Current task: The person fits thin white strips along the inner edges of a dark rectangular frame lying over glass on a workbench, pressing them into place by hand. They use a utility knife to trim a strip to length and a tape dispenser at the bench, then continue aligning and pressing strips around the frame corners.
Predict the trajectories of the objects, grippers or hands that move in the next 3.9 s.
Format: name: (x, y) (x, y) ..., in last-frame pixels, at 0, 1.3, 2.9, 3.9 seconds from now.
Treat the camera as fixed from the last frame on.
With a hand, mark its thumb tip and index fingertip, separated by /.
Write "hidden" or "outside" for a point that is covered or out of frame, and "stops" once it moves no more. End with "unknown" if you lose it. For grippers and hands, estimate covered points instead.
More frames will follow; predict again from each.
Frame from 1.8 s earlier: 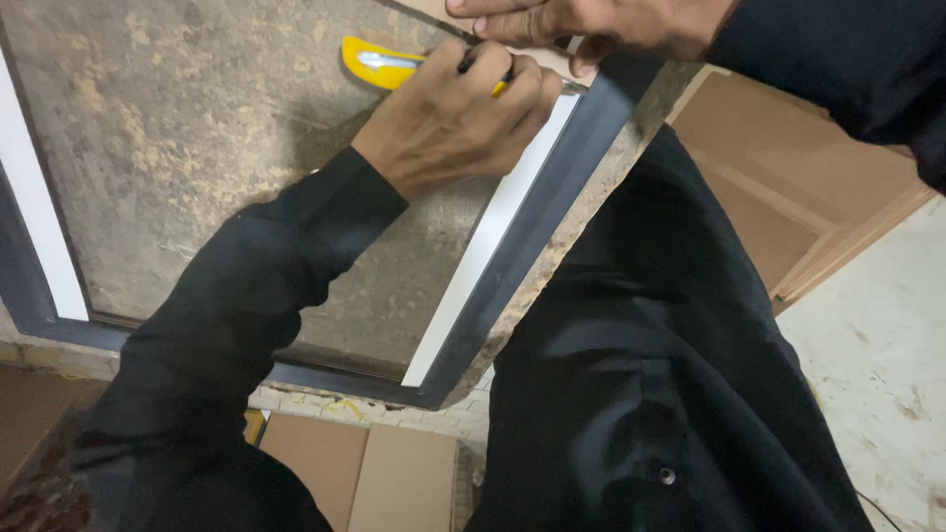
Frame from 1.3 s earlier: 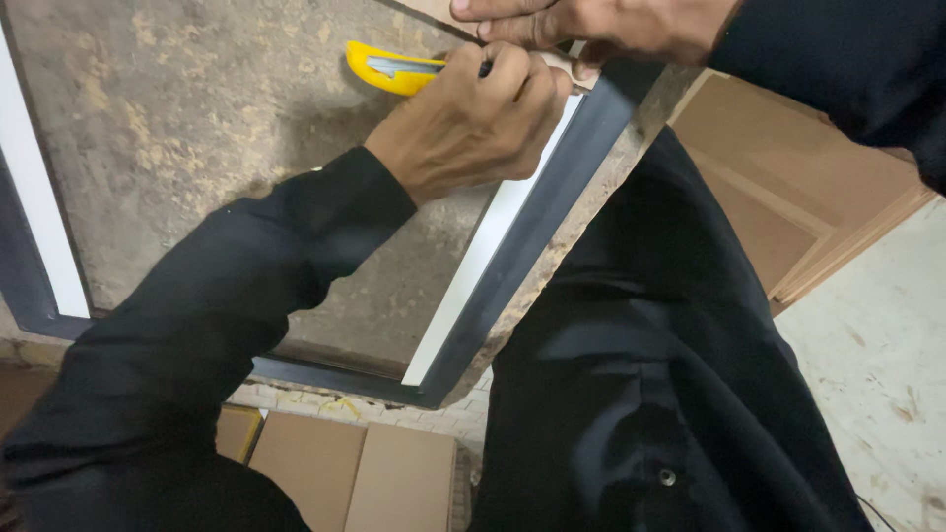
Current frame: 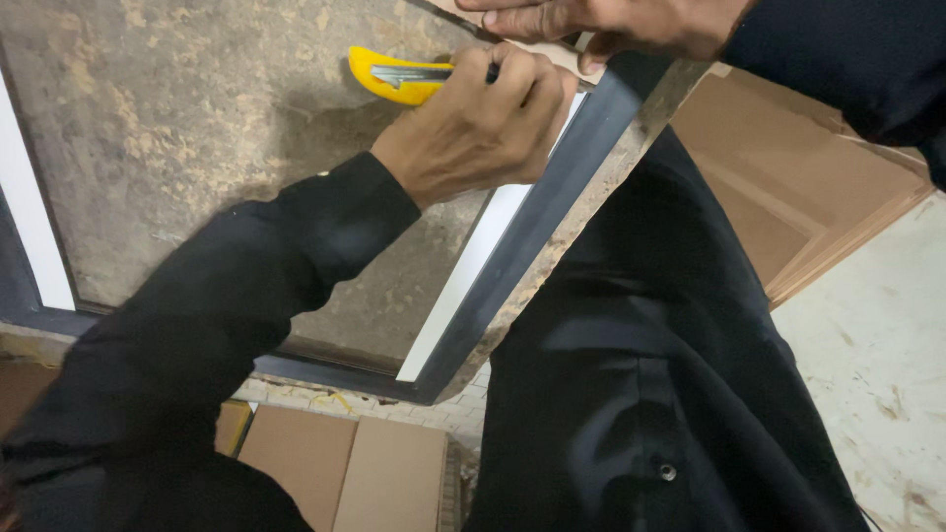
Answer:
yellow utility knife: (429, 78) (425, 67) (419, 57) (425, 56)
right hand: (571, 52)/(516, 47) (567, 63)/(516, 45) (567, 56)/(508, 40) (570, 43)/(540, 20)

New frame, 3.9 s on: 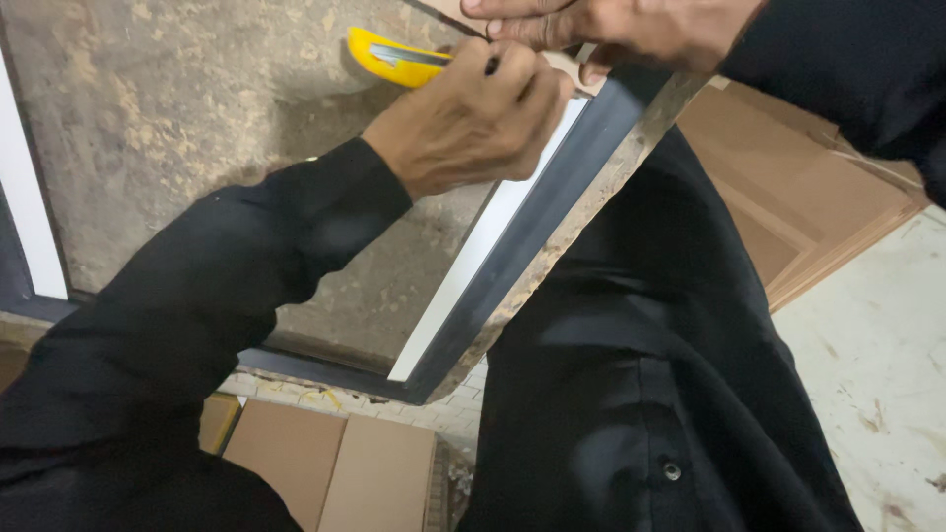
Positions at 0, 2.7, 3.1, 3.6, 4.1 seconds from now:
yellow utility knife: (429, 65) (422, 70) (424, 66) (423, 64) (391, 71)
left hand: (526, 90)/(501, 78) (519, 96)/(531, 77) (525, 90)/(534, 72) (514, 91)/(503, 70) (497, 94)/(505, 71)
right hand: (570, 58)/(542, 35) (566, 48)/(535, 54) (580, 62)/(553, 57) (593, 62)/(569, 54) unknown

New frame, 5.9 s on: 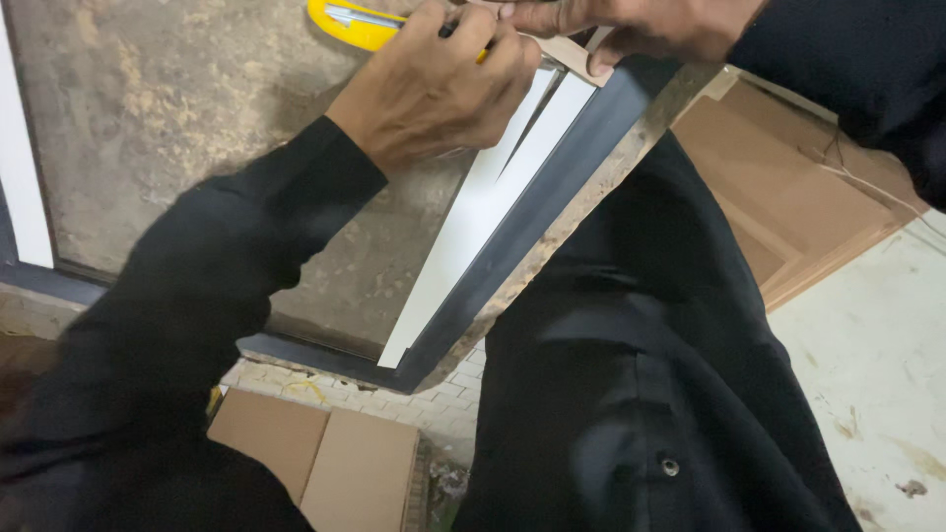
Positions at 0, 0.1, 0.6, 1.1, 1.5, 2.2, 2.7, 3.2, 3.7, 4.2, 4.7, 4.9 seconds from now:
yellow utility knife: (392, 28) (382, 41) (618, 162) (630, 31) (627, 14) (642, 77) (651, 109) (607, 82) (632, 287) (597, 263) outside outside
wooden stick: (550, 43) (547, 42) outside outside outside outside outside outside outside hidden hidden hidden
left hand: (501, 62)/(508, 34) (495, 69)/(507, 34) (622, 159)/(571, 107) (692, 47)/(613, 38) (707, 35)/(616, 31) (684, 37)/(659, 8) (638, 4)/(599, 16) (623, 12)/(619, 40) (614, 245)/(589, 221) (596, 229)/(551, 200) outside outside
right hand: (592, 64)/(581, 51) (600, 52)/(574, 43) (633, 39)/outside (618, 20)/outside (600, 28)/outside (604, 23)/outside (621, 7)/outside outside (599, 5)/outside outside unknown

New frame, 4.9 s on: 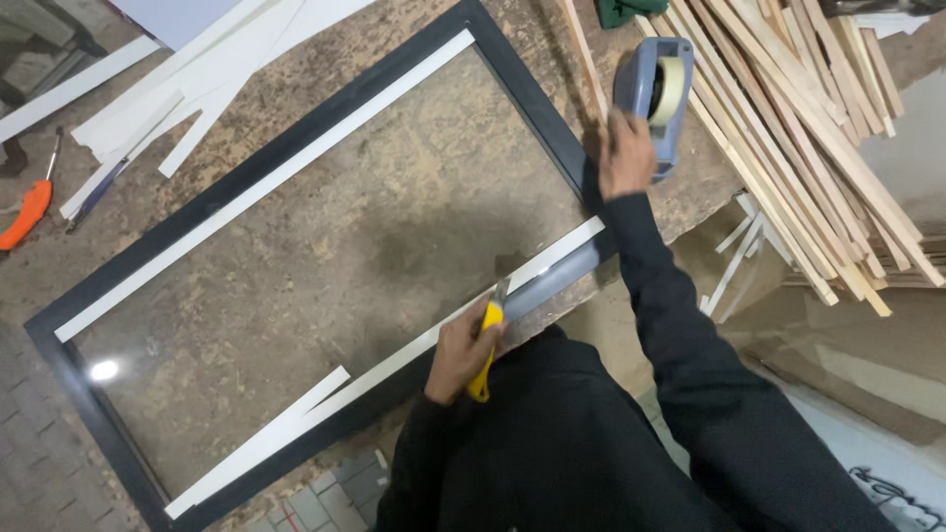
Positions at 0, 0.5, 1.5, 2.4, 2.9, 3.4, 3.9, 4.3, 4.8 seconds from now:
yellow utility knife: (489, 340) (575, 116) hidden hidden hidden hidden hidden hidden hidden
wooden stick: (585, 62) (544, 48) hidden hidden hidden hidden hidden hidden hidden
white strip offcut: (281, 442) (281, 442) (281, 442) (300, 427) (307, 419) (284, 422) (274, 413) (282, 402) (264, 372)
left hand: (498, 322)/(496, 296) (573, 97)/(571, 75) (312, 417)/(300, 400) (335, 402)/(323, 388) (330, 399)/(315, 385) (319, 399)/(303, 388) (289, 414)/(284, 401) (284, 407)/(281, 396) (267, 367)/(267, 356)
right hand: (601, 137)/(610, 117) (628, 294)/(644, 273) (425, 351)/(416, 334) (431, 362)/(419, 347) (394, 376)/(386, 360) (393, 346)/(387, 343) (398, 284)/(402, 279) (366, 301)/(361, 288) (421, 258)/(420, 255)

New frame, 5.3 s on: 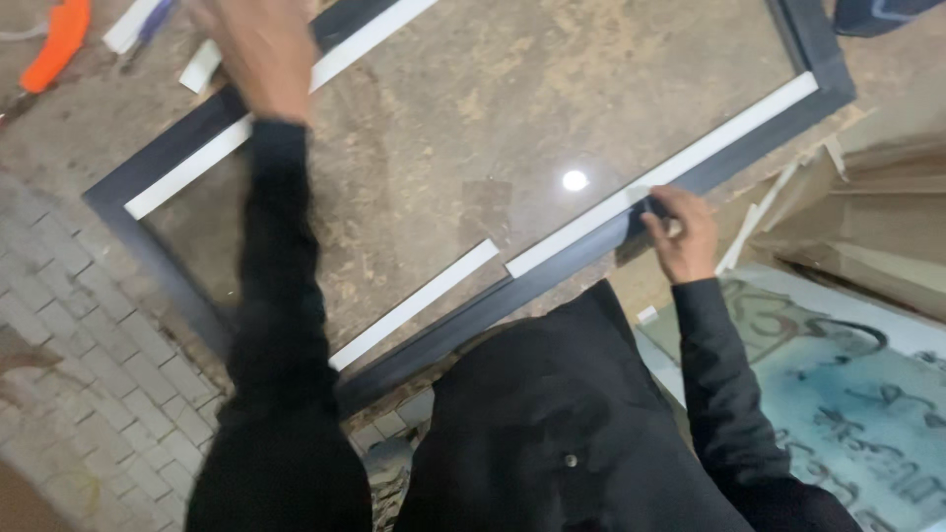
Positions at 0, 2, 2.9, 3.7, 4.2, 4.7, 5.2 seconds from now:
short white strip: (412, 306) (412, 306) (413, 343) (425, 355) (395, 296) stops
long white strip: (665, 174) (665, 174) (669, 157) (697, 186) (678, 186) (666, 185) (685, 186)
right hand: (647, 218)/(656, 194) (603, 228)/(596, 191) (626, 185)/(629, 184) (710, 187)/(703, 191) (684, 183)/(682, 188) (667, 181)/(669, 182) (688, 181)/(681, 185)

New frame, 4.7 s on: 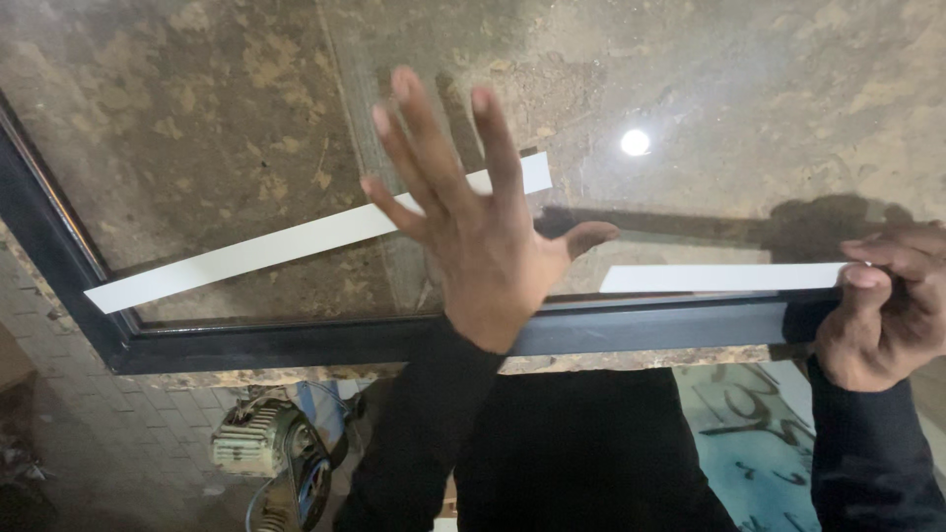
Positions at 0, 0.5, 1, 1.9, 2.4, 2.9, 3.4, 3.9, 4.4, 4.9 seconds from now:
short white strip: (325, 233) (325, 233) (325, 233) (325, 233) (325, 233) (325, 233) (325, 233) (343, 219) (345, 215) (337, 216)
long white strip: (857, 275) (894, 298) (907, 296) (904, 298) (903, 296) (903, 295) (903, 294) (897, 297) (896, 291) (881, 247)
left hand: (627, 240)/(480, 119) (449, 398)/(416, 389) (493, 389)/(489, 384) (603, 283)/(502, 148) (545, 178)/(443, 139) (447, 363)/(442, 359) (436, 428)/(429, 401) (629, 312)/(641, 176) (644, 346)/(652, 222) (440, 250)/(422, 182)
right hand: (868, 272)/(858, 268) (919, 302)/(876, 287) (905, 317)/(884, 285) (912, 325)/(886, 285) (912, 325)/(890, 285) (912, 325)/(889, 282) (913, 322)/(890, 280) (905, 325)/(878, 280) (895, 315)/(876, 275) (816, 251)/(832, 244)

